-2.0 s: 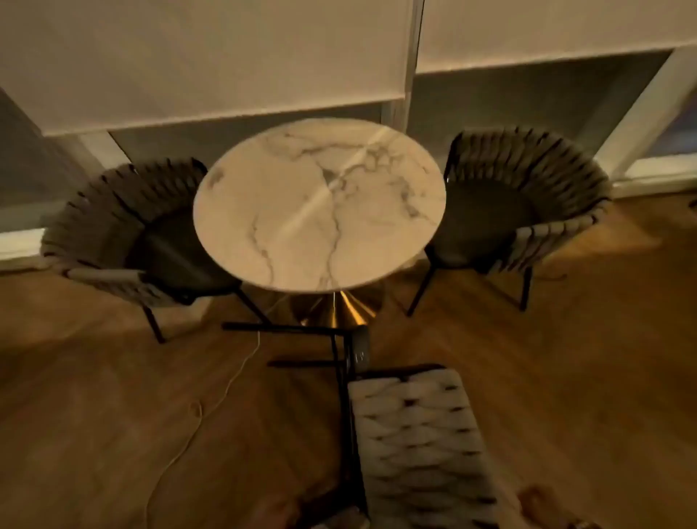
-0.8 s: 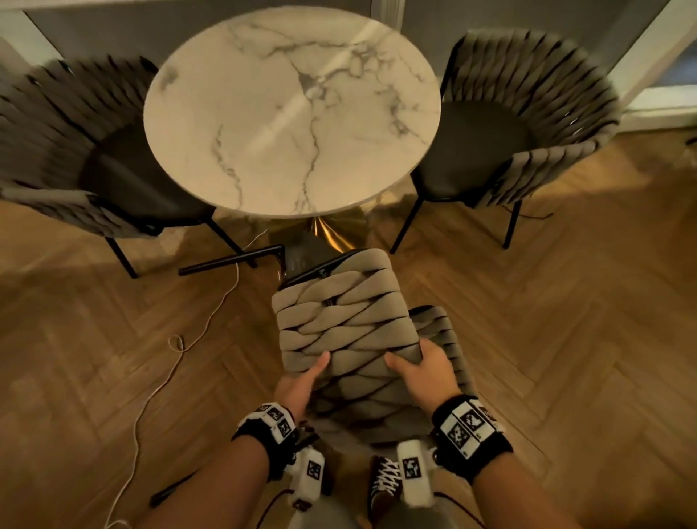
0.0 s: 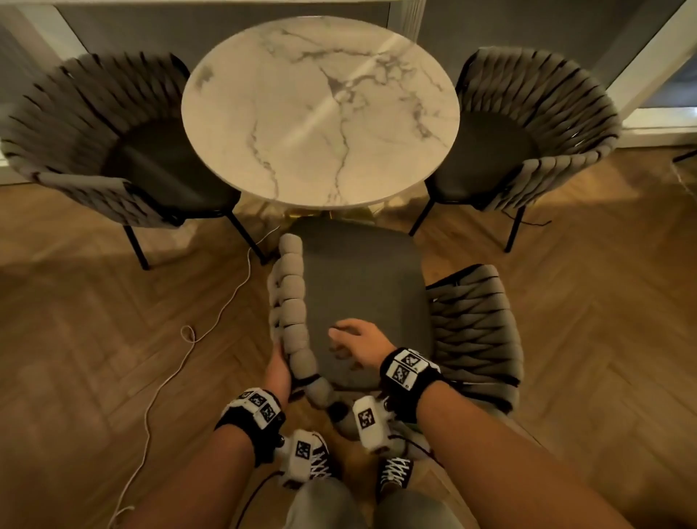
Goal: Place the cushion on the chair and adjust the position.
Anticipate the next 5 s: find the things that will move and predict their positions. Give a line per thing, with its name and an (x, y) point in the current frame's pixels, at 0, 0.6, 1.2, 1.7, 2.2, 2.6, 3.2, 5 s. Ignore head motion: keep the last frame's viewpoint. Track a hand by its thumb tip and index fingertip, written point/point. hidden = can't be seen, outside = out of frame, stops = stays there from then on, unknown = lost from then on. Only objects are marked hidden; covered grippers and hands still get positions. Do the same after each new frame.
gray woven armchair: (381, 322) (324, 344) (356, 347) (351, 311) (337, 297) (336, 296) (332, 288) (331, 300)
left hand: (277, 327)/(303, 344) (235, 389)/(235, 385) (272, 399)/(265, 394) (263, 360)/(250, 363) (253, 318)/(246, 327) (284, 354)/(284, 361) (272, 339)/(272, 348) (262, 362)/(264, 370)
right hand: (330, 334)/(332, 332) (411, 406)/(412, 414) (448, 429)/(448, 433) (425, 357)/(424, 358) (414, 326)/(409, 334) (397, 345)/(406, 356) (399, 329)/(400, 339) (406, 350)/(415, 346)

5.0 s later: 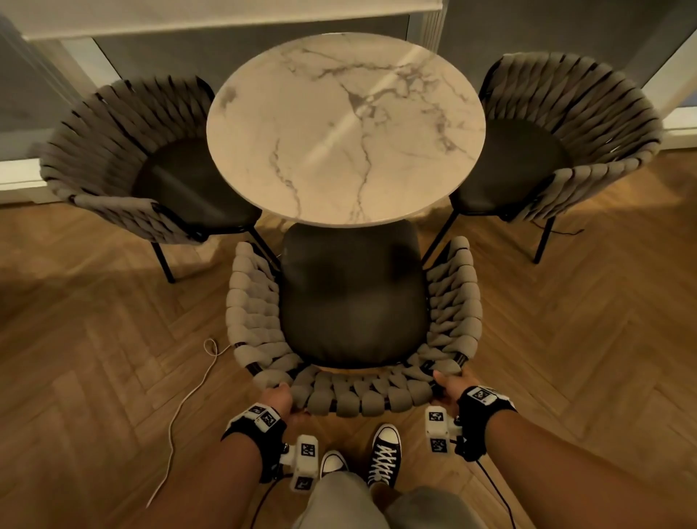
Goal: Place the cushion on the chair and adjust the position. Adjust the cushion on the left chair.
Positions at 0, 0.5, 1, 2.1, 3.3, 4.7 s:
gray woven armchair: (354, 319) (354, 318) (251, 221) stops
gray woven armchair: (155, 172) (155, 172) (155, 172) (130, 149) (141, 161) (148, 151)
left hand: (285, 385)/(286, 393) (288, 383)/(290, 384) (227, 307)/(225, 313) (94, 213)/(95, 195) (103, 221)/(112, 219) (113, 206)/(122, 208)
right hand: (433, 375)/(444, 369) (435, 371)/(444, 369) (371, 267)/(371, 265) (141, 216)/(151, 197) (144, 223)/(152, 214) (157, 206)/(161, 206)

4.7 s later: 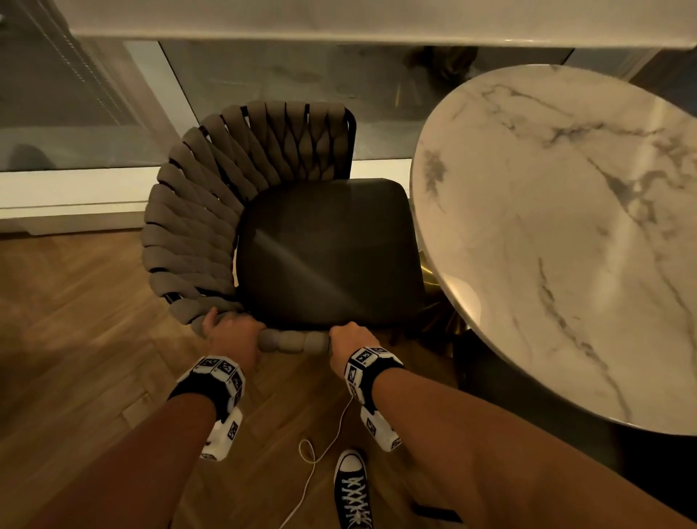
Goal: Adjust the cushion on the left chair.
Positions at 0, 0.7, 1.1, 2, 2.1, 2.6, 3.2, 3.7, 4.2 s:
gray woven armchair: (285, 235) (288, 238) (277, 248) (313, 237) (314, 234) (306, 231) (297, 229) (292, 230) (292, 236)
left hand: (257, 342)/(264, 338) (254, 331)/(264, 335) (253, 350)/(262, 345) (277, 333)/(282, 328) (277, 332)/(276, 331) (258, 325)/(259, 321) (251, 341)/(258, 329) (248, 328)/(257, 321) (247, 336)/(258, 329)
right hand: (339, 351)/(336, 344) (339, 346)/(339, 341) (333, 366)/(331, 358) (352, 348)/(345, 335) (351, 348)/(343, 335) (339, 335)/(330, 330) (336, 349)/(328, 336) (333, 348)/(326, 331) (330, 352)/(324, 342)

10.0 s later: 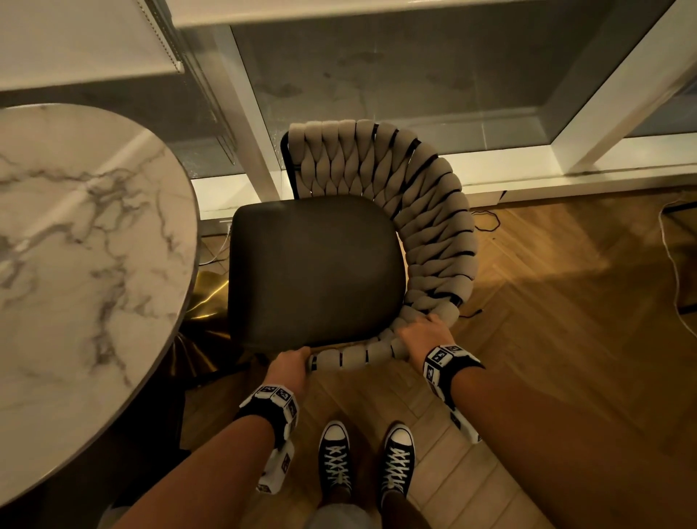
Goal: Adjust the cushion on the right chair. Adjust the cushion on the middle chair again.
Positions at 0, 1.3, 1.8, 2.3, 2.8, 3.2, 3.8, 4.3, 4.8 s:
gray woven armchair: (114, 464) (114, 464) (114, 464) (114, 464) (114, 464) (114, 464) (86, 512) (106, 491) (103, 513)
left hand: (307, 365)/(314, 358) (309, 372)/(306, 353) (298, 373)/(301, 355) (249, 452)/(255, 435) outside outside outside outside outside
right hand: (407, 342)/(401, 342) (402, 338)/(391, 334) (393, 363)/(392, 336) (364, 433)/(366, 426) outside outside outside outside outside

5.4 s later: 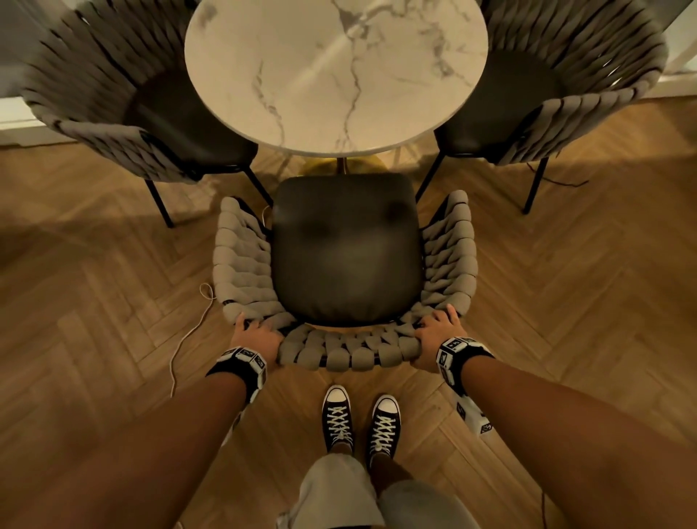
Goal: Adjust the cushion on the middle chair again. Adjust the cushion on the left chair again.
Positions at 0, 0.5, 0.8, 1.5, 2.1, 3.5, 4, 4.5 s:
gray woven armchair: (346, 270) (350, 285) (348, 289) (347, 282) (346, 286) (357, 268) stops
left hand: (282, 351)/(282, 337) (285, 377)/(281, 360) (280, 382)/(279, 359) (273, 366)/(272, 347) (272, 370)/(270, 351) (244, 324)/(234, 327) (117, 204)/(111, 209) (60, 120)/(51, 109)
right hand: (409, 359)/(412, 331) (412, 383)/(419, 349) (406, 385)/(412, 346) (401, 372)/(409, 336) (400, 381)/(409, 343) (374, 325)/(385, 323) (203, 193)/(211, 199) (118, 132)/(132, 129)

